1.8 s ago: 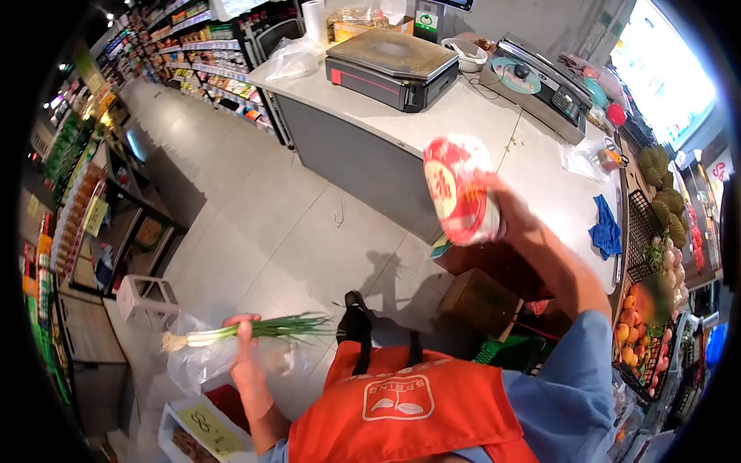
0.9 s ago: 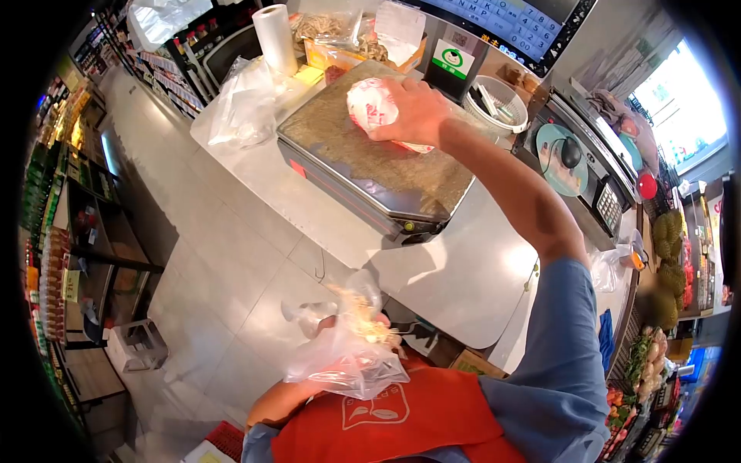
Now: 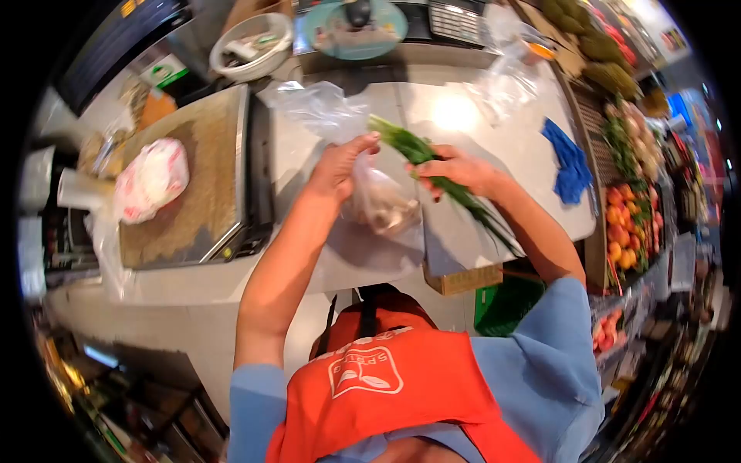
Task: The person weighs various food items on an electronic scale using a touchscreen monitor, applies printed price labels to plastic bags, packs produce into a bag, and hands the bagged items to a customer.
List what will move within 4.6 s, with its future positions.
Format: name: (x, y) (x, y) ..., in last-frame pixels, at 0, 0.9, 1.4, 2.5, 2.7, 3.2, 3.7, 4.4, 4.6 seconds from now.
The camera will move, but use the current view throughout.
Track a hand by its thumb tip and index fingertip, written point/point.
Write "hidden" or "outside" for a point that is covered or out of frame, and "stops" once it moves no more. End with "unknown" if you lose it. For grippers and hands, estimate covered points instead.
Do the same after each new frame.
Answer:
bunch of green onions: (431, 164) (435, 194) (436, 208) stops
clear bag of mushrooms: (373, 191) (348, 173) stops
clear plastic bag: hidden (110, 266) (86, 293) (111, 340) (128, 344) (161, 354) (181, 381) (211, 357) (213, 343)
left hand: (374, 138)/(372, 138) (122, 280)/(112, 276) (75, 303)/(78, 297) (99, 376)/(98, 374) (117, 380)/(120, 374) (152, 402)/(153, 403) (159, 375)/(174, 365) (223, 356)/(217, 346) (238, 362)/(232, 350)
right hand: (418, 170)/(410, 169) (173, 308)/(155, 306) (99, 284)/(101, 260) (141, 314)/(134, 313) (149, 314)/(143, 314) (175, 311)/(165, 309) (180, 390)/(169, 370) (183, 351)/(181, 350) (174, 344)/(172, 341)

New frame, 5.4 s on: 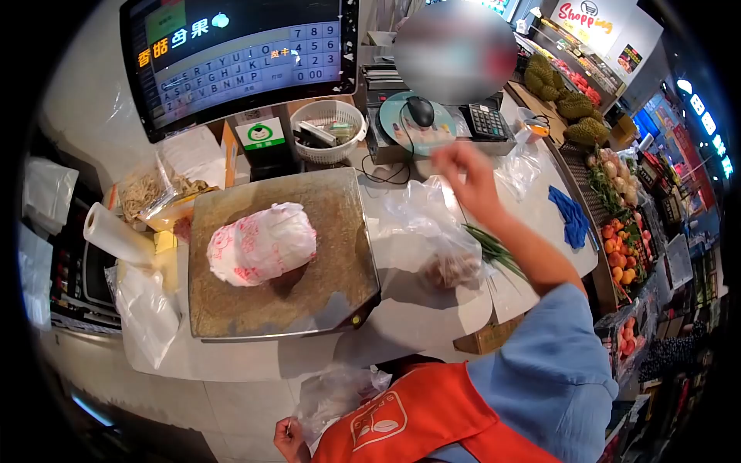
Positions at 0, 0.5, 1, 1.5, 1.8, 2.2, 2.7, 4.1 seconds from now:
clear plastic bag: (336, 396) (355, 388) (344, 393) (342, 391) (342, 390) (341, 390) (339, 389) (349, 387)
left hand: (293, 423)/(291, 420) (318, 414)/(320, 412) (320, 413)/(321, 414) (318, 411)/(320, 413) (318, 411)/(320, 411) (319, 411)/(320, 411) (317, 409)/(320, 409) (325, 411)/(326, 411)
right hand: (438, 165)/(433, 157) (412, 116)/(425, 90) (408, 118)/(414, 93) stops

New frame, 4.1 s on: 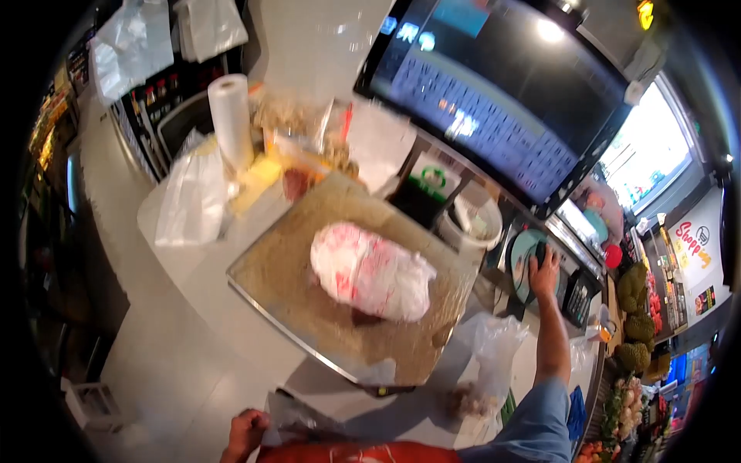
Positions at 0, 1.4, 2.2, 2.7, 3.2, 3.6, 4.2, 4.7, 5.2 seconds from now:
clear plastic bag: (303, 421) (233, 426) (301, 452) (297, 448) (288, 437) (282, 443) (264, 439) (264, 444) outside
white barcode price label: hidden hidden (394, 404) (386, 396) (371, 418) (291, 442) (292, 436) hidden hidden
left hand: (265, 420)/(264, 420) (247, 433)/(254, 421) (258, 418)/(294, 414) (270, 415)/(314, 415) (264, 407)/(301, 417) (258, 411)/(301, 413) (227, 421)/(287, 413) (232, 432)/(285, 417) (256, 445)/(300, 429)
right hand: (534, 258)/(551, 244) (261, 462)/(263, 454) (401, 413)/(410, 408) (386, 401)/(391, 405) (373, 427)/(378, 432) (304, 447)/(302, 448) (290, 440)/(301, 442) (303, 448)/(306, 449) (313, 459)/(315, 442)

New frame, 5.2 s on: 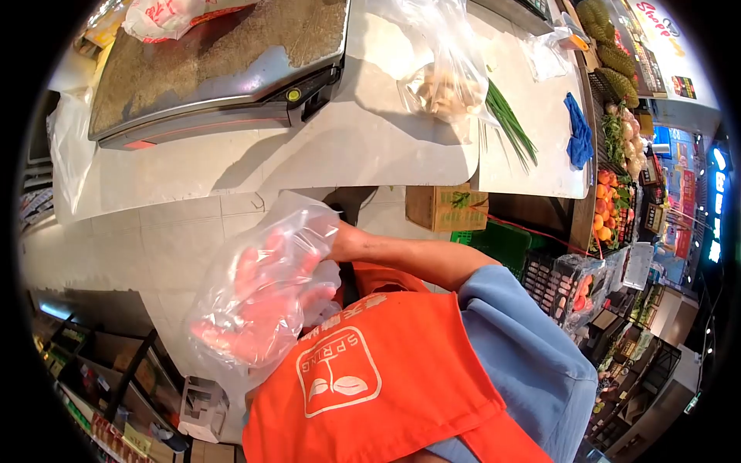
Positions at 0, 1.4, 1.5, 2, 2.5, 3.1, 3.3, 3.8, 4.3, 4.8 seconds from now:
red and white wrapped package: (179, 15) (179, 15) (179, 15) (179, 15) (179, 15) outside (105, 35) (147, 274) (97, 305) (101, 330)
clear plastic bag: (266, 289) (200, 330) (179, 347) (93, 316) (77, 280) (69, 310) (75, 307) (102, 335) (98, 316) (93, 330)
left hand: (210, 289)/(251, 230) (252, 376)/(240, 357) (231, 405)/(217, 393) (96, 354)/(86, 351) (84, 338)/(89, 338) (67, 341)/(70, 343) (85, 341)/(83, 347) (150, 363)/(142, 373) (136, 381)/(123, 379) unknown
right hand: (296, 261)/(288, 238) (190, 282)/(185, 277) (158, 282)/(156, 278) (85, 277)/(82, 273) (82, 254)/(77, 246) (176, 11)/outside unknown

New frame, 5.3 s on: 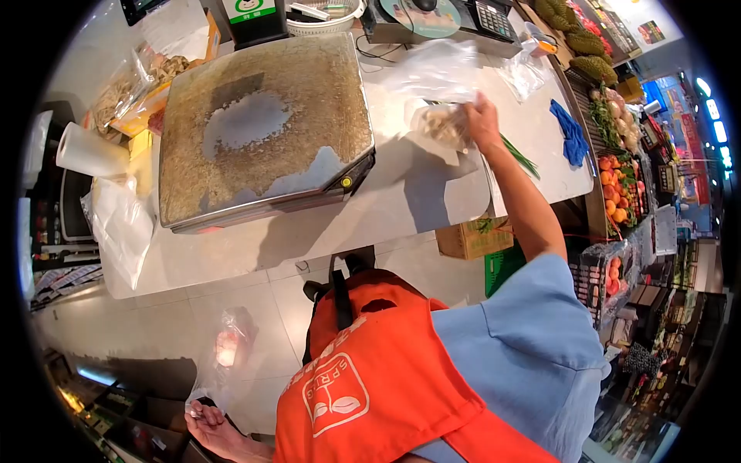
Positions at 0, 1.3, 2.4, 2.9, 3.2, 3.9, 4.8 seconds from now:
red and white wrapped package: (230, 343) (193, 334) (214, 313) (227, 316) (234, 316) (263, 310) (261, 302)
clear bag of mushrooms: (442, 110) (197, 109) (222, 93) stops
clear plastic bag: (225, 357) (187, 337) (208, 317) (221, 316) (229, 315) (259, 316) (255, 303)
left hand: (184, 414)/(195, 414) (172, 365)/(177, 364) (185, 340)/(191, 339) (199, 340)/(204, 343) (208, 341)/(213, 344) (232, 342)/(231, 339) (237, 334)/(240, 330)
right hand: (460, 99)/(456, 94) (183, 111)/(190, 59) (382, 77)/(379, 71) (375, 77)/(372, 70) (386, 74)/(382, 66) (456, 35)/(460, 22) (409, 1)/outside

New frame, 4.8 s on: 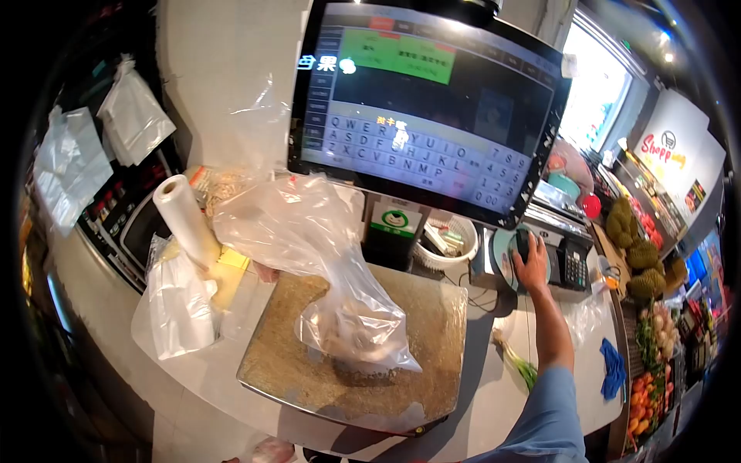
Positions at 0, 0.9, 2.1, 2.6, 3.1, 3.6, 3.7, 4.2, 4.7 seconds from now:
red and white wrapped package: (272, 451) (271, 451) (273, 452) (274, 454) (276, 454) (277, 454) (276, 454) (260, 457) (247, 457)
clear plastic bag: (266, 449) (265, 450) (268, 450) (268, 452) (270, 452) (271, 452) (270, 453) (255, 458) (239, 460)
left hand: (235, 460)/(238, 458) (238, 460)/(239, 456) (241, 460)/(245, 457) (243, 462)/(247, 459) outside/(249, 461) (246, 462)/(248, 460) outside/(246, 461) (224, 459)/(227, 462) (197, 459)/outside
right hand: (517, 254)/(532, 232) (519, 250)/(529, 232) (521, 251)/(530, 235) (521, 251)/(529, 233) (521, 250)/(529, 234) (520, 251)/(530, 235) (521, 253)/(535, 236) (526, 318)/(538, 297) (494, 401)/(499, 389)

